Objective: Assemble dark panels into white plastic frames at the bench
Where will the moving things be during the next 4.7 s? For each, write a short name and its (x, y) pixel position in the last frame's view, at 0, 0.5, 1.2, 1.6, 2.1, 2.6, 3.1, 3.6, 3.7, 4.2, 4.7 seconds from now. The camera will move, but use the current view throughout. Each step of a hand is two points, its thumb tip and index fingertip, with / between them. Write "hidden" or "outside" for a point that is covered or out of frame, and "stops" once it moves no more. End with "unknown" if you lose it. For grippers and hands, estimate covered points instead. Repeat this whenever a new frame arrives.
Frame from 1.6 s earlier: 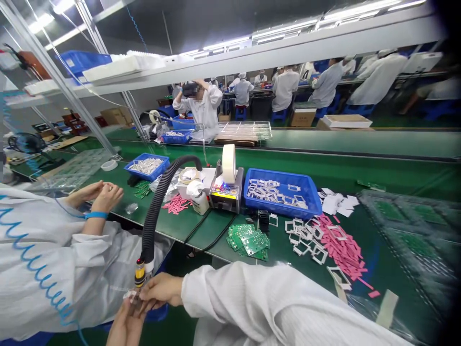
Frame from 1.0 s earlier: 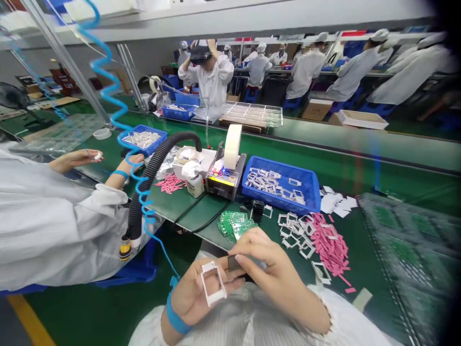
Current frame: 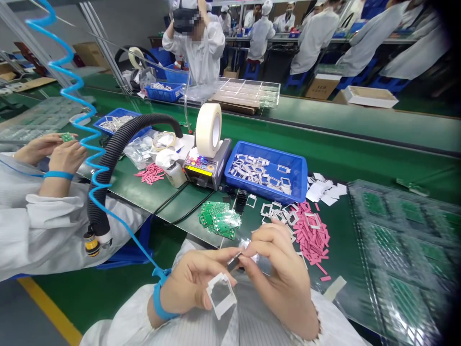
white plastic frame: (221, 295) (228, 284) (225, 255) (212, 257) (218, 286) (223, 286) (209, 242) (219, 260) (217, 255) (229, 250) (238, 247)
dark glass panel: (235, 260) (240, 260) (236, 241) (233, 250) (231, 258) (232, 255) (223, 233) (224, 252) (222, 247) (229, 248) (238, 246)
left hand: (222, 291)/(239, 283) (222, 281)/(231, 269) (216, 249)/(229, 246) (204, 245)/(225, 254) (215, 292)/(235, 279) (221, 299)/(242, 274) (203, 235)/(221, 239) (211, 252)/(232, 254) (209, 249)/(229, 249) (221, 243)/(243, 246) (228, 239)/(241, 235)
right hand: (246, 249)/(245, 258) (249, 249)/(245, 256) (233, 255)/(231, 229) (230, 265)/(230, 242) (240, 249)/(239, 250) (240, 242)/(241, 251) (251, 245)/(251, 255) (229, 255)/(224, 241) (229, 246)/(225, 238) (236, 260)/(232, 238) (244, 298)/(243, 228)

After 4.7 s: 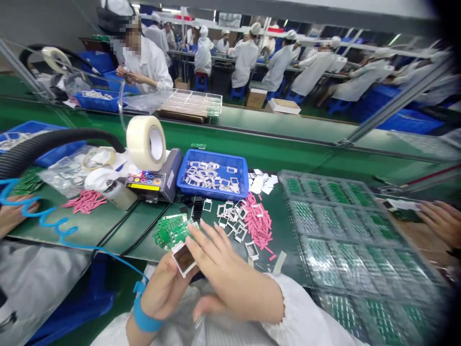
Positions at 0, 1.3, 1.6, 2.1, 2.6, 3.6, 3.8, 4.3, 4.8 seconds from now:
white plastic frame: (184, 259) (179, 263) (183, 278) (162, 281) (166, 272) (172, 250) (172, 252) (185, 261) (182, 255)
dark glass panel: (184, 259) (179, 263) (183, 278) (162, 281) (166, 271) (172, 249) (172, 252) (185, 261) hidden
white backing sheet: hidden (270, 181) (219, 248) (175, 258) (193, 258) (182, 254) stops
left hand: (173, 255)/(188, 245) (172, 257)/(184, 250) (171, 274)/(194, 263) (150, 280)/(174, 267) (159, 263)/(175, 262) (168, 239)/(179, 240) (166, 240)/(180, 241) (173, 258)/(193, 244) (176, 261)/(188, 242)
right hand: (190, 314)/(187, 239) (266, 179)/(268, 176) (218, 235)/(209, 228) (184, 256)/(168, 256) (183, 248)/(175, 250) (211, 246)/(210, 254) (209, 245)/(209, 249) (188, 248)/(187, 253) (196, 266)/(182, 259)

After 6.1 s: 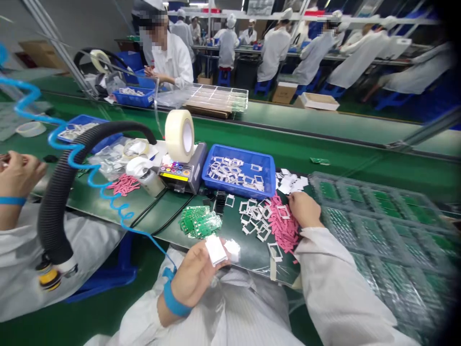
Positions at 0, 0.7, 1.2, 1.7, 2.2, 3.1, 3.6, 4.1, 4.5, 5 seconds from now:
white plastic frame: (215, 250) (201, 246) (203, 248) (195, 239) (198, 247) (85, 271) (147, 246) (169, 241) (172, 234) (171, 240)
dark glass panel: hidden hidden hidden hidden hidden (85, 271) (147, 245) (169, 241) (172, 235) (171, 240)
white backing sheet: (215, 249) (201, 245) (203, 247) (195, 238) (198, 247) hidden hidden hidden hidden hidden
pink rubber strip: (290, 197) (209, 252) (208, 258) (199, 248) (204, 247) hidden hidden hidden hidden hidden
left hand: (206, 247)/(221, 242) (194, 242)/(207, 235) (197, 243)/(211, 241) (192, 237)/(203, 234) (194, 254)/(200, 235) (74, 276)/(78, 260) (140, 250)/(142, 240) (165, 242)/(170, 228) (170, 233)/(173, 224) (164, 236)/(169, 223)
right hand: (289, 196)/(290, 198) (217, 247)/(208, 252) (217, 242)/(215, 250) (204, 260)/(201, 248) (201, 250)/(203, 243) (185, 185)/(184, 187) (158, 246)/(165, 252) (180, 233)/(180, 241) (181, 228)/(180, 230) (183, 238)/(175, 226)

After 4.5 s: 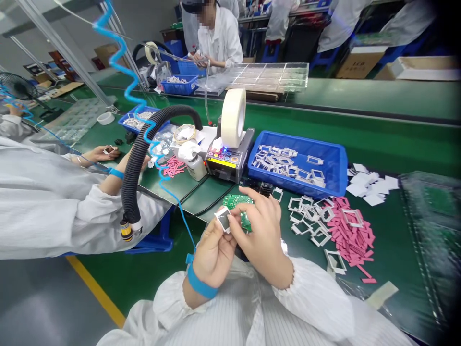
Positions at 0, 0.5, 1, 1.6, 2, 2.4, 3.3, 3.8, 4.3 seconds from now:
white plastic frame: (224, 219) (222, 224) (232, 235) (230, 230) (224, 223) (225, 223) (222, 219) (220, 220) (210, 216)
dark glass panel: (224, 220) (222, 224) (232, 235) (230, 230) (224, 224) (225, 224) (223, 220) (221, 221) hidden
left hand: (221, 217)/(225, 209) (216, 219)/(219, 208) (228, 230)/(235, 228) (224, 227)/(229, 215) (219, 220)/(225, 211) (221, 221)/(222, 211) (219, 221)/(221, 209) (217, 222)/(220, 209) (214, 215)/(223, 209)
right hand: (235, 215)/(234, 216) (241, 225)/(234, 211) (226, 220)/(222, 227) (238, 220)/(237, 225) (230, 231)/(236, 241) (231, 216)/(234, 224) (234, 212)/(236, 223) (228, 212)/(231, 222) (218, 238)/(208, 221)

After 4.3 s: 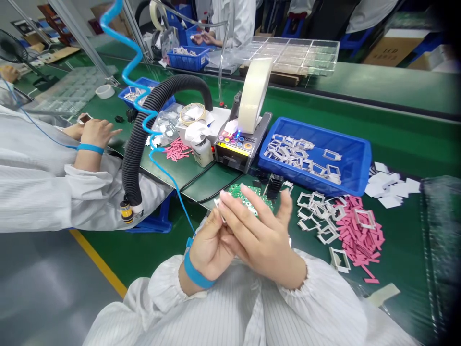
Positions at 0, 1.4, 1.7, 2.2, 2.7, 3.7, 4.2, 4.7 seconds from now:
white plastic frame: (219, 206) (229, 217) (251, 237) (244, 224) (240, 223) hidden hidden hidden
green circuit board: hidden (261, 205) (286, 222) (302, 212) (290, 206) (287, 198) (390, 132) (390, 136)
left hand: (223, 204)/(233, 199) (226, 211)/(231, 205) (247, 218)/(255, 213) (250, 222)/(252, 214) (243, 221)/(243, 212) (241, 214)/(243, 202) (257, 197)/(268, 188) (238, 208)/(236, 201)
right hand: (229, 230)/(218, 211) (265, 211)/(262, 204) (268, 231)/(264, 213) (255, 225)/(250, 212) (250, 221)/(246, 209) (247, 218)/(248, 203) (359, 155)/(362, 136) (379, 140)/(380, 136)

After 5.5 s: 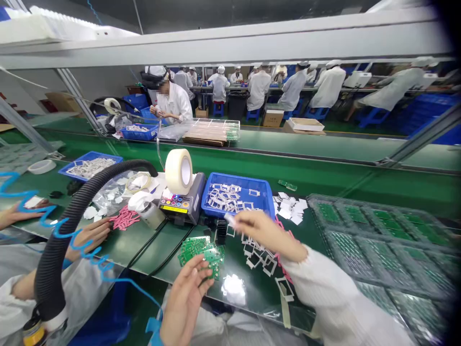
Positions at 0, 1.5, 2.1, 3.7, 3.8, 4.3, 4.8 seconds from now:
white plastic frame: (231, 220) (186, 296) (78, 323) (85, 333) (111, 335) outside outside
dark glass panel: hidden hidden hidden outside outside (176, 326) (206, 307)
left hand: (197, 267)/(201, 256) (184, 292)/(187, 271) (73, 329)/(79, 310) (101, 328)/(111, 312) (105, 333)/(120, 313) outside outside/(219, 339)
right hand: (233, 225)/(234, 230) (230, 246)/(234, 237) (220, 230)/(222, 225) outside outside (185, 330)/(180, 313) (218, 286)/(215, 298)

